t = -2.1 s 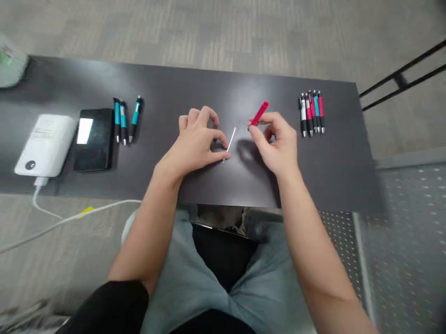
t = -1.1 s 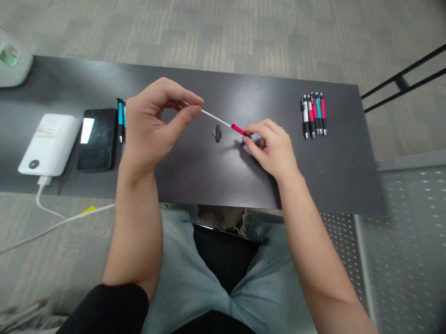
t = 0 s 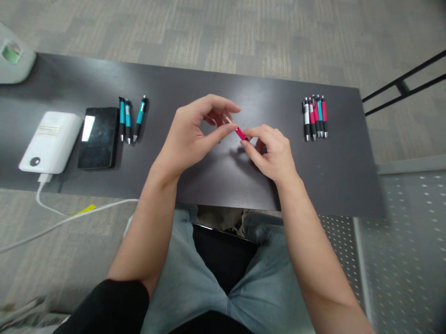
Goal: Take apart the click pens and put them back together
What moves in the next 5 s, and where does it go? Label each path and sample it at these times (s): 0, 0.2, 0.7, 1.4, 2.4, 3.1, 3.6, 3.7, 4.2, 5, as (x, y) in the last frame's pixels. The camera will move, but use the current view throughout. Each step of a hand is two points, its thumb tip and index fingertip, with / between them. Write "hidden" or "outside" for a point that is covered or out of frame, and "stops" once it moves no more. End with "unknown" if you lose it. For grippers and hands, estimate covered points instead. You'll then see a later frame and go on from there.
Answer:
red click pen barrel: (241, 135) (246, 131) (250, 129) (246, 130) (242, 136) (245, 136) (246, 134) (246, 133) (245, 134) (242, 135)
white ink refill: (231, 122) (243, 116) (249, 110) (242, 113) (229, 122) (238, 122) (238, 119) (238, 119) (236, 122) (231, 126)
black pen grip: (219, 134) (219, 134) (219, 134) (219, 134) (219, 134) (219, 134) (220, 119) (215, 106) (210, 108) (210, 109)
small metal spring: (215, 133) (215, 133) (215, 134) hidden (221, 111) (234, 116) (235, 113) (234, 113) (231, 116) (225, 122)
left hand: (237, 125)/(236, 114) (237, 139)/(235, 109) (220, 139)/(222, 135) (232, 119)/(227, 113) (224, 113)/(214, 104) (227, 134)/(224, 116) (227, 139)/(223, 113) (224, 124)/(219, 101) (210, 107)/(207, 102) (212, 110)/(209, 101)

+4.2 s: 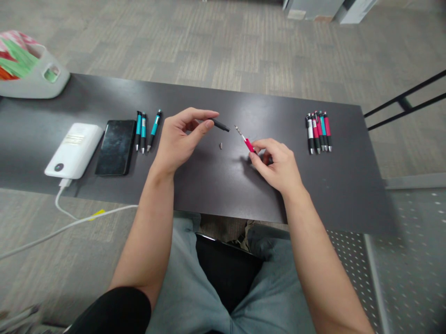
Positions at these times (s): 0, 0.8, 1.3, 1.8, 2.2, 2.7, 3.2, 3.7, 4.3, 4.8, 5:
red click pen barrel: (250, 146) (248, 147) (248, 148) (250, 146) (254, 142) (256, 145) (259, 148) (255, 150) (254, 151) (258, 153) (255, 150)
black pen grip: (221, 125) (221, 126) (220, 126) (236, 137) (238, 137) (242, 140) (245, 142) (245, 146) stops
left hand: (219, 122)/(216, 117) (221, 125)/(217, 116) (218, 123)/(215, 114) (239, 135)/(227, 130) (241, 139)/(226, 134) (245, 143)/(232, 137) (248, 147)/(234, 139) (247, 147)/(235, 142) (247, 148)/(237, 142) stops
right hand: (251, 155)/(247, 153) (250, 156)/(243, 153) (251, 155)/(244, 153) (252, 151)/(243, 149) (259, 144)/(253, 145) (260, 143)/(252, 152) (251, 149)/(255, 147) (252, 147)/(250, 155) (253, 147)/(248, 159) (242, 156)/(248, 151) (245, 152)/(247, 155)

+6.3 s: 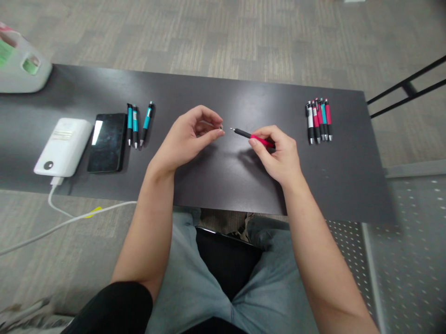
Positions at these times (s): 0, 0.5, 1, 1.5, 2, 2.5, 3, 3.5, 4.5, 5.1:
red click pen barrel: (259, 139) (256, 140) (250, 140) (254, 144) (256, 141) (253, 141) (255, 141) (252, 142) (282, 131) (270, 131)
black pen grip: (242, 133) (239, 136) (237, 137) (238, 139) (241, 134) (243, 138) (240, 137) (241, 138) (266, 148) (259, 149)
silver pen tip cone: (221, 127) (228, 133) (228, 134) (229, 136) (230, 129) (233, 134) hidden hidden (259, 157) (295, 155)
left hand: (232, 137)/(219, 126) (239, 138)/(222, 128) (240, 138)/(224, 133) (242, 140)/(224, 134) (245, 140)/(227, 133) (241, 135)/(230, 141) (246, 132)/(225, 144) (233, 133)/(229, 140) (233, 131)/(229, 135) (274, 158)/(264, 154)
right hand: (248, 140)/(249, 140) (247, 142)/(247, 142) (248, 141)/(246, 145) (244, 145)/(245, 144) (245, 142)/(251, 143) (250, 140)/(249, 147) (246, 142)/(247, 145) (245, 141)/(246, 146) (295, 114)/(302, 107) (266, 126)/(270, 116)

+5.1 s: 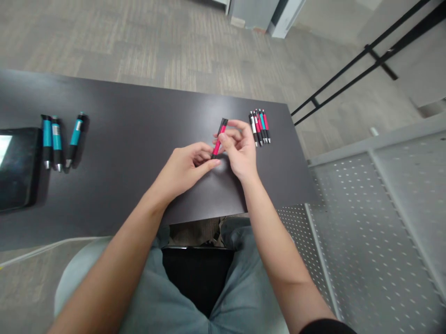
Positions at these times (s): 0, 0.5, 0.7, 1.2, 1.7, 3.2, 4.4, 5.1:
red click pen barrel: (220, 138) (268, 125) (281, 121) (276, 123) stops
black pen grip: (214, 155) (265, 143) (282, 137) (280, 136) stops
silver pen tip cone: (241, 157) (263, 153) (281, 143) hidden hidden (280, 141) stops
teal click pen barrel: (75, 135) (75, 135) (75, 135) (75, 135) (75, 135) (213, 143) (250, 147) (213, 140)
silver pen tip cone: (68, 165) (68, 165) (68, 165) (68, 165) (68, 165) hidden (220, 158) (185, 125)
black pen grip: (71, 153) (71, 153) (71, 153) (71, 153) (71, 153) hidden (227, 153) (196, 131)
left hand: (226, 163)/(218, 160) (223, 160)/(211, 155) (224, 166)/(215, 163) (223, 168)/(215, 165) (148, 121)/(148, 117) (218, 156)/(208, 146) (221, 170)/(216, 160) (195, 119)/(189, 124)
right hand: (213, 135)/(219, 125) (261, 126)/(263, 126) (268, 119)/(281, 129) (262, 123)/(279, 126) (276, 117)/(280, 129) (210, 125)/(208, 134) (273, 125)/(252, 142) (217, 130)/(220, 134)

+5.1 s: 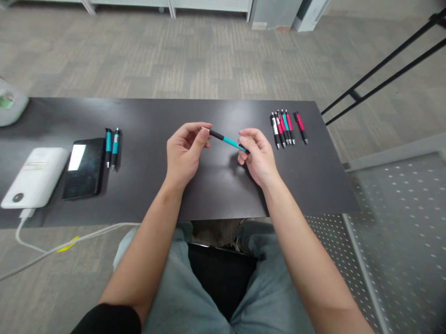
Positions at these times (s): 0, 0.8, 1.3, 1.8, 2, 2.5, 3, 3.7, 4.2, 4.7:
teal click pen barrel: (232, 143) (224, 143) (227, 147) (229, 146) (231, 144) (237, 145) (234, 148) (222, 154) (219, 144) (223, 146)
silver pen tip cone: (207, 130) hidden hidden hidden hidden (201, 146) (198, 151) stops
black pen grip: (217, 135) (214, 136) (214, 137) (217, 140) (218, 139) (223, 139) (219, 146) (219, 142) (212, 133) (212, 136)
left hand: (215, 124)/(210, 129) (204, 117)/(210, 129) (211, 118)/(206, 129) (213, 127)/(207, 135) (217, 130)/(208, 136) (202, 149)/(203, 147) (209, 157)/(205, 145) (221, 148)/(221, 147) (218, 133)/(208, 140) (221, 136)/(206, 142)
right hand: (236, 133)/(240, 137) (217, 147)/(220, 154) (218, 149)/(220, 151) (220, 147)/(221, 145) (224, 144)/(225, 148) (226, 144)/(227, 145) (222, 147)/(224, 150) (217, 152)/(214, 165) (213, 144)/(209, 152) (214, 146)/(215, 151)

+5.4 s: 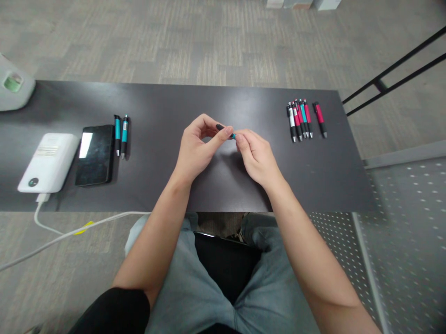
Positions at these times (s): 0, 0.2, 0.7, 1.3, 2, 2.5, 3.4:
teal click pen barrel: (234, 136) (241, 139) (241, 140) (257, 139) (266, 140) (265, 140) (262, 139)
black pen grip: (222, 129) (222, 129) (222, 128) (211, 123) (226, 148) (234, 154) (221, 141)
left hand: (240, 131)/(220, 134) (240, 130)/(221, 134) (239, 128)/(220, 133) (219, 120)/(205, 122) (227, 150)/(234, 148) (235, 166)/(235, 154) (221, 154)/(225, 132)
right hand: (233, 136)/(229, 146) (231, 140)/(232, 139) (232, 140)/(233, 138) (243, 133)/(242, 139) (251, 132)/(251, 135) (251, 132)/(250, 136) (247, 135)/(248, 140)

